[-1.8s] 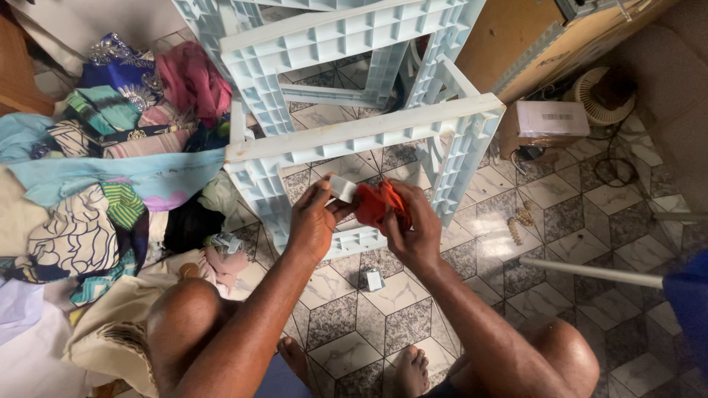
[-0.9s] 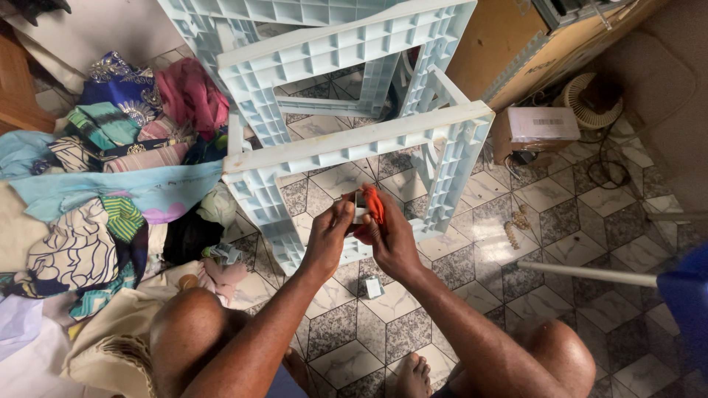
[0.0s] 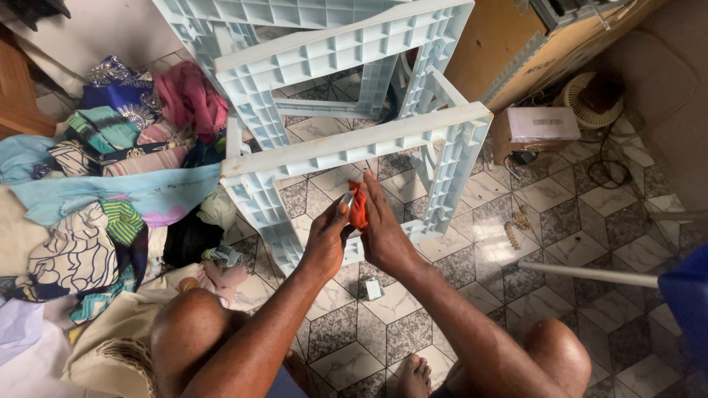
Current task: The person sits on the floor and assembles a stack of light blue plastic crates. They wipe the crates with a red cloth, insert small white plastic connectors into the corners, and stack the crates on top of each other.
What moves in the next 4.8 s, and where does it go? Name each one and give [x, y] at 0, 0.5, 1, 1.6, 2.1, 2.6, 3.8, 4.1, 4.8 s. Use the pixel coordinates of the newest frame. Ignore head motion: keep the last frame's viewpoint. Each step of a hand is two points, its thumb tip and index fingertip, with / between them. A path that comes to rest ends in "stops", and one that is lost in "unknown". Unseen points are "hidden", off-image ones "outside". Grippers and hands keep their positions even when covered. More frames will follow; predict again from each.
red cloth: [358, 207] [366, 197] [390, 195] [352, 216] [378, 196] [357, 224] [374, 240] [380, 233] [397, 228]
small white plastic connector: [347, 200] [352, 206] [348, 202] [343, 201] [342, 204] [349, 200] [358, 205] [367, 199] [381, 193]
left hand: [342, 207]/[358, 198] [344, 200]/[358, 202] [326, 196]/[348, 184] [326, 197]/[344, 197] [322, 191]/[343, 194] [341, 199]/[343, 185] [348, 190]/[351, 212] [354, 198]/[361, 210] [367, 200]/[373, 202]
right hand: [368, 221]/[364, 179] [395, 220]/[373, 175] [405, 196]/[401, 177] [360, 236]/[351, 224] [375, 209]/[374, 187] [363, 205]/[361, 196] [358, 226]/[365, 199] [365, 219]/[375, 194] [384, 210]/[391, 186]

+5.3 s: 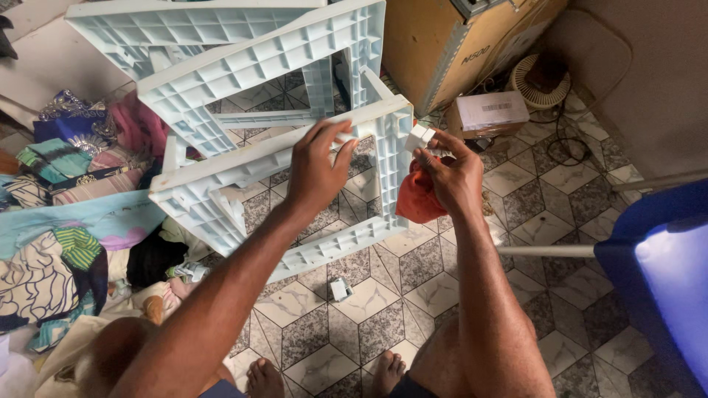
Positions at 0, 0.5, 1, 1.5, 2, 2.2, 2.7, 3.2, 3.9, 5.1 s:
red cloth: [420, 196] [418, 183] [408, 176] [407, 169] [408, 175] [415, 183] [410, 186] [409, 179] [452, 243] [318, 232]
small white plastic connector: [418, 138] [417, 127] [411, 123] [412, 121] [411, 125] [409, 126] [407, 128] [407, 124] [413, 137] [413, 137]
left hand: [351, 148]/[348, 127] [381, 136]/[373, 100] [381, 128]/[375, 99] [387, 129]/[381, 105] [415, 132]/[378, 101] [413, 132]/[377, 105] [410, 135]/[377, 107] [410, 131]/[377, 102] [358, 279]/[343, 261] [317, 239]/[326, 223]
right hand: [420, 155]/[431, 137] [411, 141]/[426, 131] [404, 139]/[422, 122] [406, 135]/[426, 115] [405, 142]/[419, 123] [403, 146]/[409, 134] [418, 140]/[406, 140] [420, 134]/[416, 130] [442, 196]/[448, 210] [317, 234]/[314, 225]

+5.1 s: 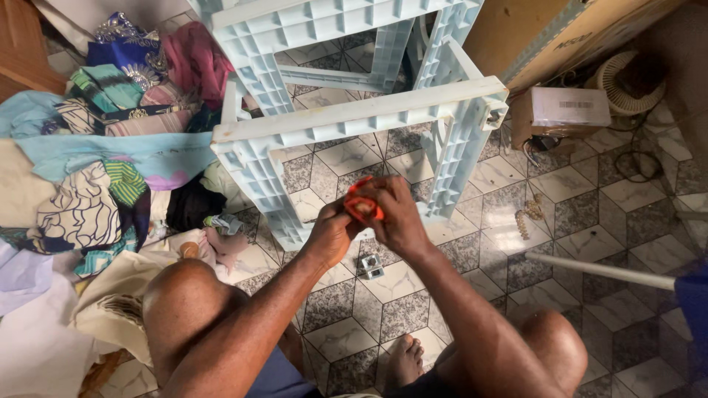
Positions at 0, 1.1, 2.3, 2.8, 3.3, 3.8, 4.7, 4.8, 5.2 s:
red cloth: [363, 201] [393, 169] [398, 174] [379, 171] [380, 209] [357, 221] [380, 221] [385, 222] [409, 244]
small white plastic connector: hidden [354, 191] [347, 184] [351, 188] [346, 177] [344, 176] [334, 171] [335, 169] [339, 175]
left hand: [357, 207]/[368, 192] [339, 193]/[353, 197] [334, 177]/[349, 182] [336, 174]/[348, 178] [330, 169]/[346, 172] [329, 170]/[345, 167] [318, 160]/[334, 156] [319, 161]/[335, 157] [323, 165]/[341, 162]
right hand: [361, 203]/[360, 193] [398, 179]/[400, 171] [397, 185]/[401, 168] [378, 183]/[386, 168] [371, 186]/[378, 186] [354, 185]/[353, 186] [383, 190]/[382, 196] [387, 193]/[387, 202] [379, 230]/[380, 223]

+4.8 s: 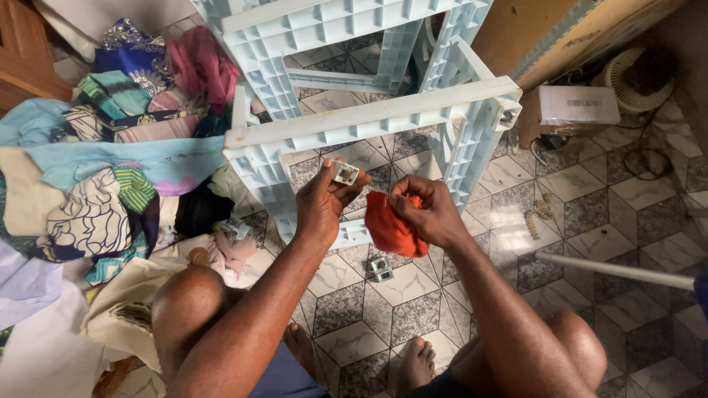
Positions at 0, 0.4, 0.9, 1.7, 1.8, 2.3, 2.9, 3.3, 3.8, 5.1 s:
red cloth: [394, 224] [418, 246] [376, 222] [387, 207] [379, 204] [388, 194] [381, 197] [396, 197] [377, 182] [394, 191]
small white plastic connector: [345, 174] [350, 179] [358, 181] [360, 179] [361, 178] [360, 180] [362, 183] [356, 175] [349, 176] [370, 181]
left hand: [327, 165]/[343, 161] [332, 170]/[348, 166] [340, 173]/[358, 168] [343, 173]/[358, 166] [347, 174]/[361, 169] [345, 170]/[359, 169] [353, 177]/[361, 186] [337, 166]/[353, 167] [338, 167]/[348, 174] [377, 190]/[369, 190]
right hand: [395, 196]/[395, 204] [389, 232]/[388, 225] [370, 201]/[368, 191] [420, 170]/[416, 173] [390, 190]/[407, 181] [390, 180]/[399, 173] [368, 198]/[378, 182] [417, 167]/[423, 166] [365, 210]/[355, 188] [392, 191]/[392, 173]

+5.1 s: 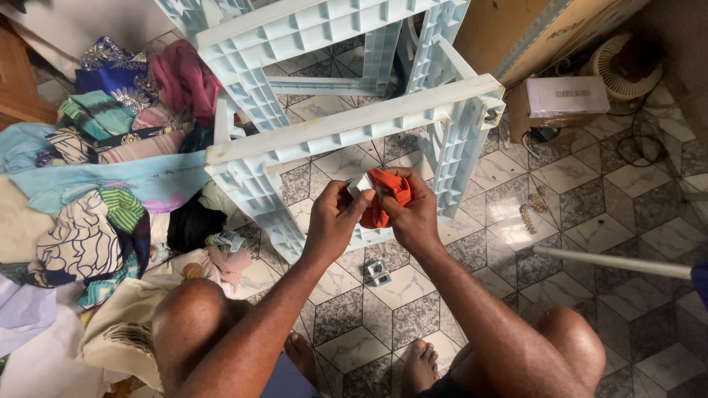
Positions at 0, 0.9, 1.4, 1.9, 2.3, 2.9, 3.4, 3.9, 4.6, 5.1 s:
red cloth: [386, 195] [392, 204] [382, 207] [393, 192] [390, 199] [436, 172] [381, 189] [373, 193] [375, 200] [394, 178]
small white plastic connector: [361, 186] [372, 206] [371, 212] [371, 195] [368, 191] [363, 190] [355, 191] stops
left hand: [368, 195]/[361, 195] [370, 224]/[363, 201] [363, 227]/[363, 209] [374, 228]/[368, 185] [371, 210]/[368, 184] [359, 201]/[355, 174] [365, 203]/[357, 170] [360, 207]/[358, 176] [356, 203]/[354, 175] [343, 190]/[352, 170]
right hand: [384, 195]/[382, 176] [392, 179]/[389, 173] [370, 182]/[366, 187] [392, 173]/[387, 169] [387, 177]/[391, 180] [462, 148]/[455, 143] [379, 197]/[382, 170] [372, 201]/[370, 186] [378, 200]/[377, 197] [391, 192]/[395, 173]

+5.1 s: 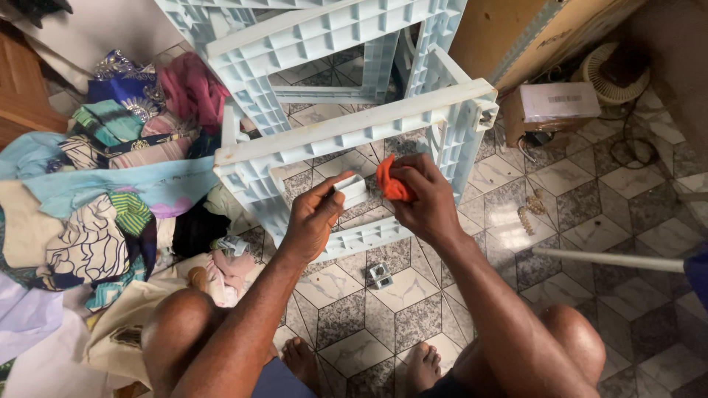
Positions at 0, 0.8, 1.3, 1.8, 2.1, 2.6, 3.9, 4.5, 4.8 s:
red cloth: [392, 181] [384, 190] [362, 207] [366, 198] [373, 199] [355, 206] [374, 286] stops
small white plastic connector: [351, 191] [344, 195] [347, 192] [349, 190] [350, 190] [345, 187] [369, 201] [390, 194] [433, 190]
left hand: [342, 194]/[351, 174] [328, 184]/[344, 175] [342, 189]/[362, 196] [333, 183]/[347, 197] [328, 179]/[351, 190] [322, 180]/[353, 180] [376, 208]/[365, 193] [378, 206]/[379, 180] [408, 141]/[410, 116]
right hand: [389, 195]/[392, 177] [378, 202]/[382, 182] [366, 214]/[367, 195] [381, 210]/[370, 190] [376, 207]/[381, 190] [360, 228]/[363, 204] [359, 250]/[371, 241] [394, 207]/[392, 202] [429, 199]/[439, 186]

